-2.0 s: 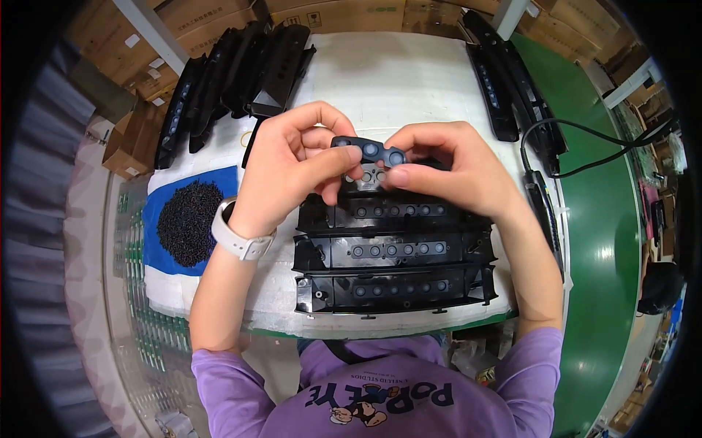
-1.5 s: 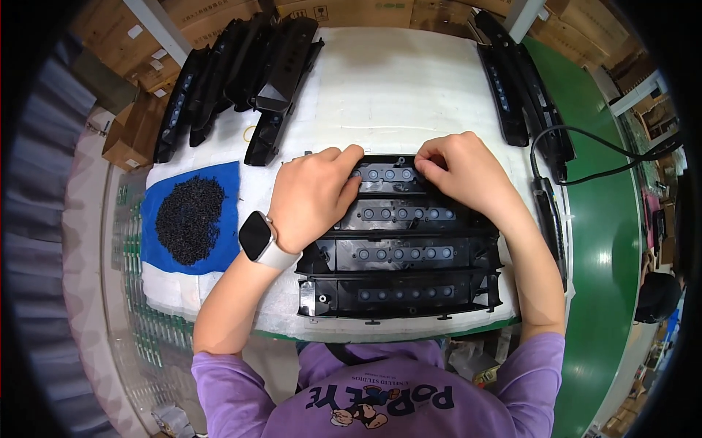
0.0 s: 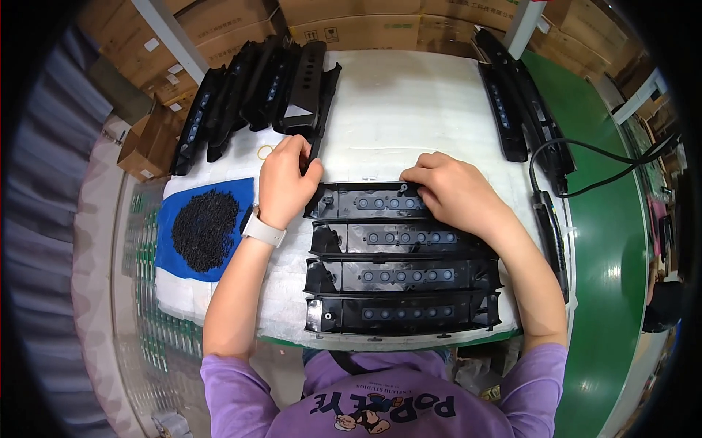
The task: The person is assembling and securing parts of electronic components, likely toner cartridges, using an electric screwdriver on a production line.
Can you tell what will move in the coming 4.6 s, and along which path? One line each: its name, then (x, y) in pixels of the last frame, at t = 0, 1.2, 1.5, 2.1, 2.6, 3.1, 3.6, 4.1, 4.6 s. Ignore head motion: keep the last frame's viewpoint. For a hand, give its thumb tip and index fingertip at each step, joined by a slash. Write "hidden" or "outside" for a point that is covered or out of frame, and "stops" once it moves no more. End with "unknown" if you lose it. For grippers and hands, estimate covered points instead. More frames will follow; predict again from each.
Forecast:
long black plastic housing: (320, 123) (394, 159) (394, 161) (399, 165) (399, 168) (386, 164) (403, 167) stops
left hand: (316, 162)/(304, 160) (349, 176)/(351, 163) (356, 184)/(353, 166) (353, 191)/(355, 171) (358, 193)/(358, 175) (173, 251)/(168, 238) (202, 336)/(189, 336) (172, 355)/(157, 349) (174, 361)/(166, 357)
right hand: (429, 189)/(413, 178) (439, 168)/(444, 161) (440, 163)/(440, 157) (451, 155)/(438, 148) (448, 156)/(435, 150) (442, 171)/(431, 157) (332, 344)/(311, 329) (274, 359)/(260, 349) (237, 354)/(225, 348)

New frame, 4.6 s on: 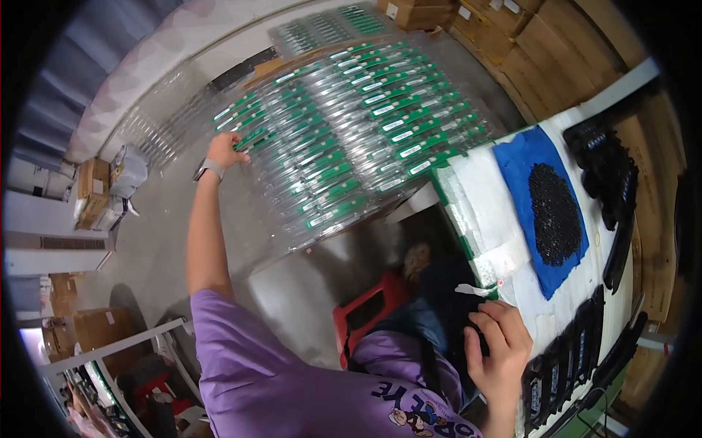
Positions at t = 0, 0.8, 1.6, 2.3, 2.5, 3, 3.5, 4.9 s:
green circuit board strip: hidden hidden hidden hidden hidden hidden (554, 366) (588, 328)
left hand: (244, 158)/(239, 143) (233, 136)/(230, 125) (226, 119)/(224, 108) (237, 83)/(242, 73) (308, 61)/(311, 49) (331, 74)/(318, 69) (554, 366)/(564, 349) (600, 314)/(592, 314)
right hand: (473, 331)/(478, 319) (470, 288)/(473, 279) (466, 278)/(468, 271) (443, 275)/(460, 281) (438, 264)/(451, 272) (443, 278)/(455, 279) (550, 389)/(569, 387) (594, 336)/(595, 335)

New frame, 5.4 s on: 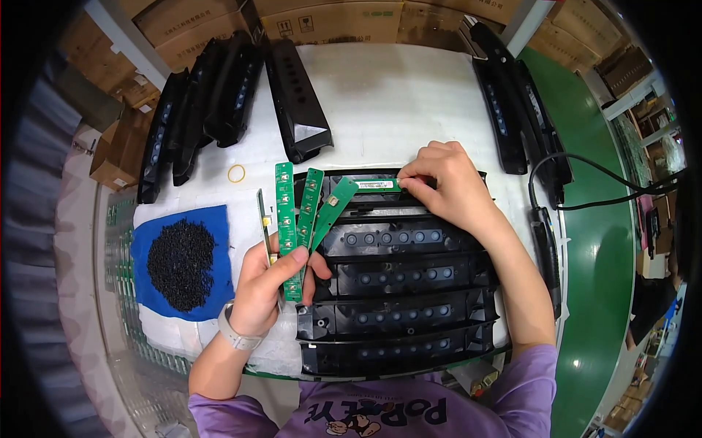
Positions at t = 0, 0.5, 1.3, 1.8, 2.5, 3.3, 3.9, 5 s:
green circuit board strip: (327, 219) (330, 223) (346, 254) (413, 193) (404, 261) (373, 266) (406, 264) (406, 264)
green circuit board strip: (307, 217) (312, 220) (308, 232) (275, 226) (291, 242) (285, 253) (315, 321) (370, 358)
green circuit board strip: (287, 230) (291, 234) (301, 246) (237, 217) (251, 222) (261, 214) (314, 264) (329, 256)
green circuit board strip: (267, 239) (271, 240) (254, 251) (244, 258) (244, 253) hidden hidden (307, 269)
left hand: (301, 247)/(319, 244) (305, 252)/(323, 245) (336, 280)/(340, 264) (259, 228)/(276, 224) (271, 245)/(284, 238) (278, 242)/(288, 237) (321, 298)/(326, 282) (334, 286)/(351, 296)
right hand: (408, 182)/(411, 180) (419, 178)/(415, 175) (367, 277)/(363, 269) (436, 203)/(437, 198) (423, 266)/(425, 260) (408, 266)/(421, 260) (367, 324)/(374, 319) (392, 366)/(381, 364)

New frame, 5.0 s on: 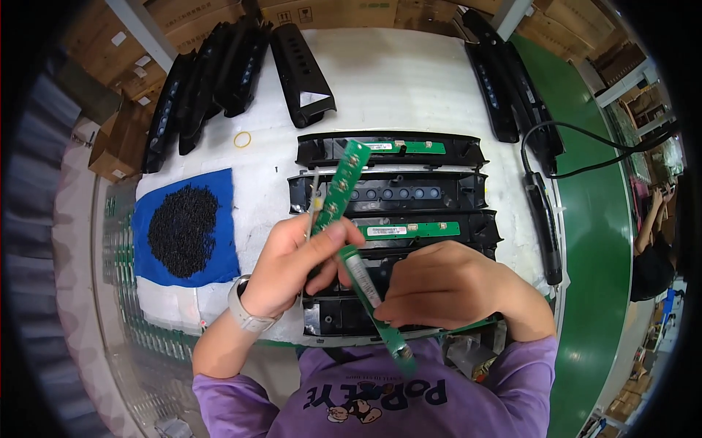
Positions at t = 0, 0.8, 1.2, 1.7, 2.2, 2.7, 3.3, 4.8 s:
green circuit board strip: (376, 307) (382, 195) (390, 195) stops
green circuit board strip: (335, 200) (326, 194) (349, 202) (340, 238) (402, 267) (399, 270) hidden (406, 266)
green circuit board strip: (313, 214) (284, 220) (292, 225) (307, 220) (285, 225) (287, 227) (296, 235) (398, 311)
left hand: (339, 228)/(355, 243) (306, 207)/(338, 196) (316, 209)/(345, 199) (324, 219)/(340, 195) (297, 194)/(326, 193) (299, 198)/(327, 196) (275, 192)/(322, 182) (295, 194)/(331, 199)
right hand: (399, 314)/(388, 308) (400, 200)/(412, 195) (405, 208)/(422, 204) (364, 234)/(359, 226) (428, 266)/(430, 262) (420, 271)/(424, 267) (324, 252)/(323, 246) (425, 314)/(423, 303)

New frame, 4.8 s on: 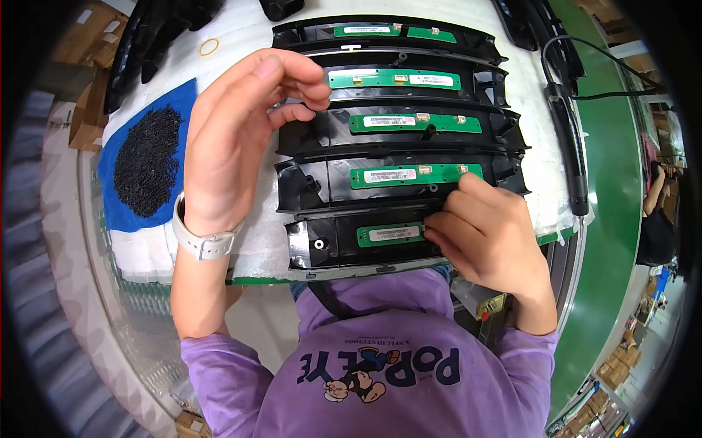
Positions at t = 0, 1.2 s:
green circuit board strip: (410, 232) (438, 235)
left hand: (257, 60)/(311, 70) (130, 147)/(130, 146)
right hand: (444, 237)/(442, 221) (540, 165)/(541, 153)

